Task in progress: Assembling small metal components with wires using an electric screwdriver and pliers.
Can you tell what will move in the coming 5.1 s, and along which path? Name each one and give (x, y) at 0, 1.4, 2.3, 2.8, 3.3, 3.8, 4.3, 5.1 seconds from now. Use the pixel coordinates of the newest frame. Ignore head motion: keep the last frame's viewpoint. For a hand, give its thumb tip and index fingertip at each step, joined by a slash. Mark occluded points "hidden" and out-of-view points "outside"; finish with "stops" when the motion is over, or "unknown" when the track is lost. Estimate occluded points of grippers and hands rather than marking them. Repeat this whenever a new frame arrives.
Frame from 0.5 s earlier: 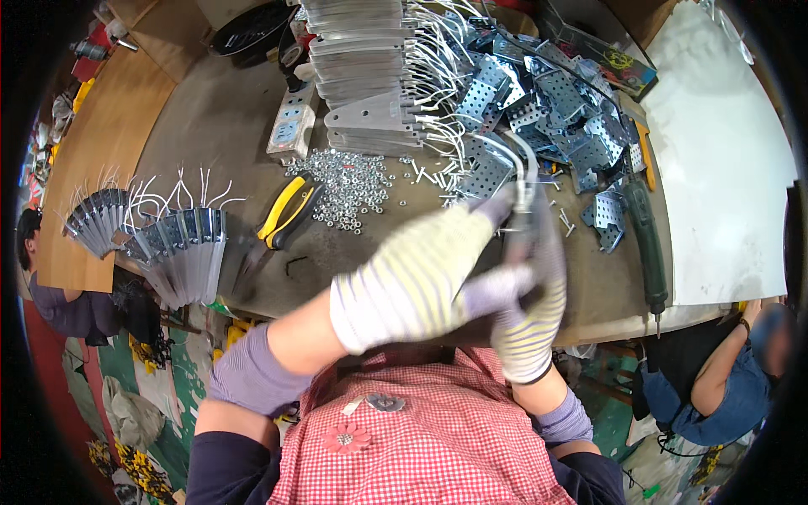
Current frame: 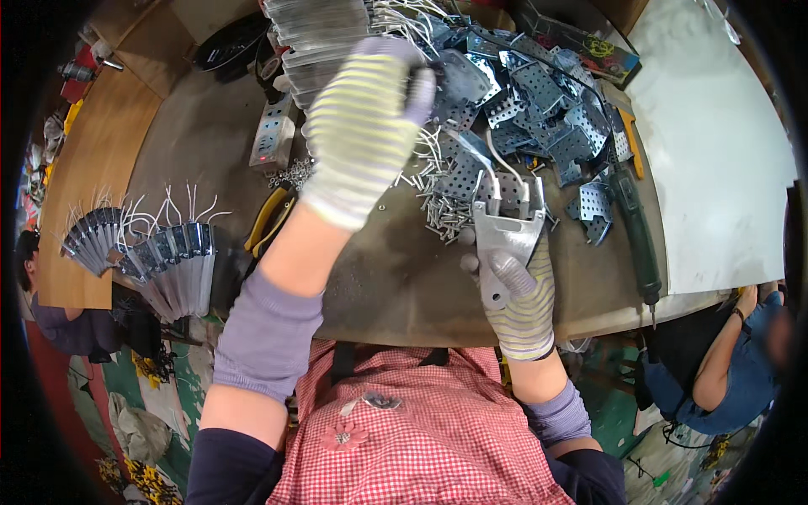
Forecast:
tapered metal heating plate with two white wires: (508, 242) (397, 293) (392, 292) (397, 293) stops
dark green electric screwdriver: (638, 234) (638, 234) (539, 266) (530, 265) stops
perforated blue metal bracket: (460, 78) (391, 263) (383, 265) (391, 265) stops
left hand: (421, 74)/(413, 59) (403, 295)/(381, 233) (393, 296)/(374, 230) (405, 299)/(380, 231) (369, 283)/(343, 222) (333, 269)/(332, 254) (378, 289)/(373, 275) (390, 279)/(385, 277)
right hand: (507, 251)/(510, 199) (470, 316)/(490, 238) (588, 236)/(573, 224) (579, 239)/(569, 227) (581, 241)/(567, 216) (580, 241)/(568, 215) (580, 239)/(568, 226) (580, 237)/(565, 227)

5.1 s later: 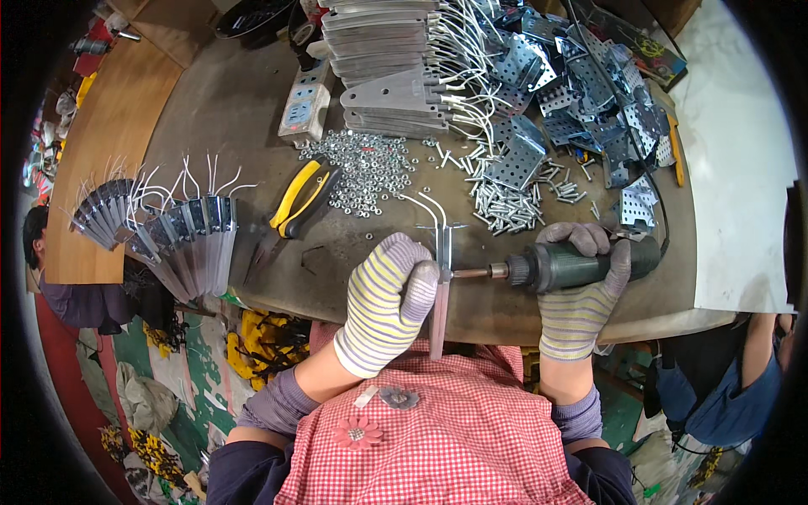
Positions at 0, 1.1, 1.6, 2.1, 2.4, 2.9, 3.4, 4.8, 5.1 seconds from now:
tapered metal heating plate with two white wires: (442, 285) (425, 301) (433, 276) (435, 273) (441, 273) (434, 271) stops
perforated blue metal bracket: (439, 252) (419, 318) (429, 309) (433, 309) (439, 309) (431, 309) (431, 309) (438, 310) (430, 309)
left hand: (435, 268)/(428, 265) (406, 348)/(410, 301) (437, 344)/(427, 247) (458, 340)/(454, 243) (463, 343)/(455, 247) (363, 237)/(364, 225) (414, 292)/(408, 278) (438, 285)/(427, 280) (418, 263)/(431, 235)
right hand: (630, 243)/(615, 230) (643, 253)/(622, 224) (633, 251)/(619, 234) (636, 254)/(617, 231) (637, 256)/(619, 229) (637, 255)/(615, 217) (637, 256)/(614, 222) (636, 255)/(615, 232) (637, 244)/(600, 243)

